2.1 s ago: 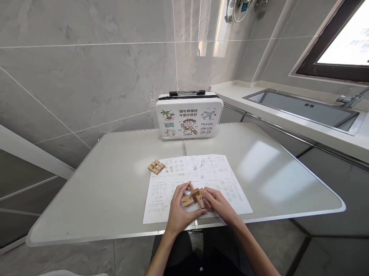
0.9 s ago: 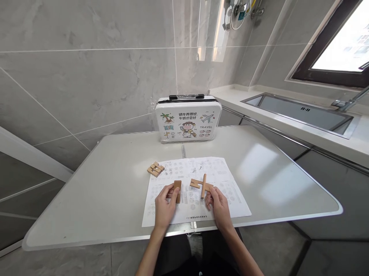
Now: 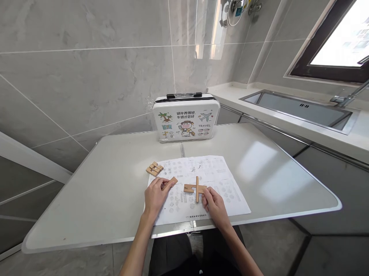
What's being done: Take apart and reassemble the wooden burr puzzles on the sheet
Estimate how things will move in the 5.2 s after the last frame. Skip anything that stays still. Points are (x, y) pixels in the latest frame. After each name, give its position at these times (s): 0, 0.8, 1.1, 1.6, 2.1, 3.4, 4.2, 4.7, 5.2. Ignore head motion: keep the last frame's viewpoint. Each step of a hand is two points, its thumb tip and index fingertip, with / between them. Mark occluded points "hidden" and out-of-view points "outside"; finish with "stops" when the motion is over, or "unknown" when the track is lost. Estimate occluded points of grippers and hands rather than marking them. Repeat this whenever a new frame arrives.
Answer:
flat wooden slat with side notch: (170, 185) (169, 186) (169, 186) (169, 186) (169, 186) (169, 186) (159, 183) (154, 181) (155, 180)
flat wooden slat with side notch: (195, 189) (196, 195) (196, 198) (196, 198) (199, 200) (187, 193) (181, 189) (158, 184) (159, 183)
flat wooden slat with closed slot: (197, 189) (197, 197) (199, 200) (208, 198) (213, 201) (197, 200) (185, 191) (165, 186) (164, 186)
left hand: (174, 181)/(170, 185) (191, 190)/(190, 192) (191, 194)/(190, 195) (191, 194)/(190, 197) (192, 196)/(190, 199) (186, 198)/(182, 192) (183, 196)/(183, 182) (163, 191)/(154, 182) (154, 188)/(145, 184)
right hand: (205, 188)/(207, 202) (207, 189)/(195, 190) (208, 192)/(196, 193) (208, 190)/(203, 194) (214, 190)/(208, 194) (197, 195)/(198, 189) (215, 192)/(214, 187) (214, 193)/(213, 190) (214, 193)/(213, 190)

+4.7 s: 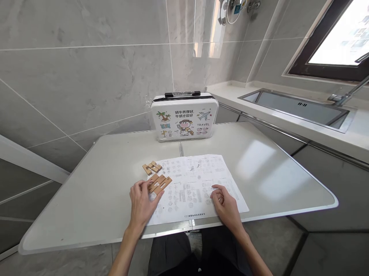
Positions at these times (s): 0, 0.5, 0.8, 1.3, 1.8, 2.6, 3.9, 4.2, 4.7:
left hand: (161, 190)/(152, 182) (152, 188)/(143, 184) (141, 196)/(143, 196) (143, 199)/(146, 202) (143, 199)/(147, 202) (142, 198)/(147, 202) (142, 199)/(147, 202) (142, 193)/(145, 192) (156, 169)/(150, 162)

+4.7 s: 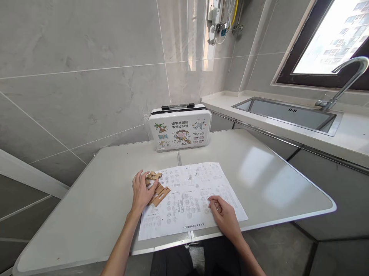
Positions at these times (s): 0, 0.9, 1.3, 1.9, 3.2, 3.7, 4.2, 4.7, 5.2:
small pale wooden burr puzzle: (153, 177) (153, 173) (148, 173) (158, 178) (190, 205) (192, 205) (194, 209) stops
pale notched wooden block: hidden hidden hidden hidden (204, 198) (196, 208) stops
left hand: (156, 180)/(150, 173) (159, 173)/(154, 168) (153, 173)/(151, 168) (166, 180)/(160, 170) (197, 216)/(189, 196) (199, 220)/(191, 199) (200, 223)/(192, 200) (200, 225)/(195, 203) (201, 226)/(195, 203)
right hand: (211, 201)/(208, 202) (211, 201)/(208, 202) (212, 201)/(208, 202) (211, 201)/(208, 202) (204, 207)/(205, 202) (203, 211)/(200, 205) stops

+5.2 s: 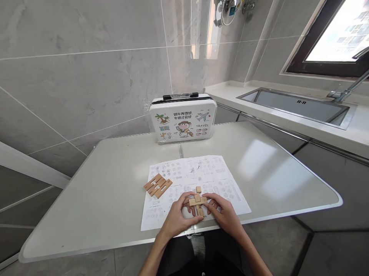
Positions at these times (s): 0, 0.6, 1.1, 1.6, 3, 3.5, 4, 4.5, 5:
small pale wooden burr puzzle: (197, 200) (190, 194) (188, 193) (192, 197) (197, 205) (200, 210) (209, 184) (221, 164) (223, 162)
pale notched wooden block: (199, 201) (192, 193) (188, 192) (192, 196) hidden hidden hidden hidden hidden
pale notched wooden block: (198, 192) (198, 192) (202, 196) (200, 199) hidden hidden hidden hidden hidden
left hand: (203, 218)/(197, 196) (196, 205)/(187, 189) (195, 202)/(185, 187) (199, 209)/(191, 191) (204, 220)/(197, 196) (203, 224)/(198, 200) (200, 212)/(194, 192) (201, 212)/(202, 200) (199, 208)/(201, 201)
right hand: (206, 203)/(202, 198) (199, 204)/(201, 197) (204, 200)/(201, 194) (204, 203)/(200, 198) (205, 202)/(201, 200) (206, 201)/(210, 213) (215, 181)/(216, 188) (224, 162)/(228, 166) (229, 171)/(233, 170)

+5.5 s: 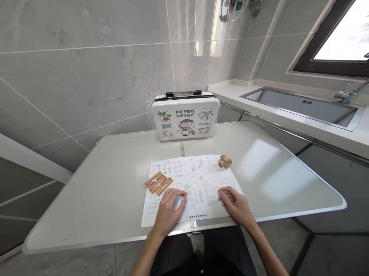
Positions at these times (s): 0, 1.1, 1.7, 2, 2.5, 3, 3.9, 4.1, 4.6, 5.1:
flat wooden slat with side notch: (153, 179) (186, 184) stops
flat wooden slat with side notch: (158, 182) (188, 191) (187, 190) (186, 188) (192, 193) stops
flat wooden slat with closed slot: (164, 186) (195, 195) (199, 200) (203, 199) (202, 187) (202, 189) (200, 190) stops
left hand: (185, 198)/(187, 195) (188, 195)/(185, 188) (185, 195)/(182, 196) (182, 193)/(182, 197) (190, 196)/(191, 202) stops
right hand: (221, 192)/(219, 195) (216, 194)/(214, 195) (203, 202)/(200, 197) (205, 200)/(207, 201) (203, 193)/(200, 187) (205, 196)/(200, 183) (203, 200)/(198, 185) stops

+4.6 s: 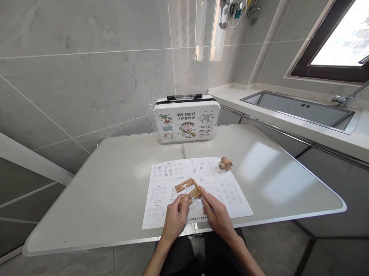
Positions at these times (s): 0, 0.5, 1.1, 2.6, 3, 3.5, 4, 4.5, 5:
flat wooden slat with side notch: (184, 185) (184, 185) (184, 185) (184, 185) (184, 185) (182, 185) (191, 186) (204, 184) (189, 189)
flat wooden slat with side notch: (192, 195) (192, 195) (191, 195) (192, 196) (190, 196) (173, 191) (173, 191) (175, 191) (178, 193)
flat wooden slat with closed slot: (201, 192) (200, 192) (200, 192) (193, 194) (192, 194) (172, 188) (172, 188) (174, 187) (175, 189)
left hand: (190, 199)/(193, 201) (189, 199)/(192, 201) (189, 199)/(192, 202) (193, 201)/(195, 205) (191, 200)/(193, 203) (175, 195)/(179, 195) (175, 195)/(179, 195) (176, 195)/(181, 192) (175, 196)/(183, 198)
right hand: (205, 201)/(198, 186) (205, 202)/(198, 186) (204, 202)/(199, 185) (198, 201)/(191, 187) (196, 201)/(190, 186) (190, 190)/(183, 179) (188, 188)/(187, 186) (201, 181)/(201, 183) (194, 188)/(192, 188)

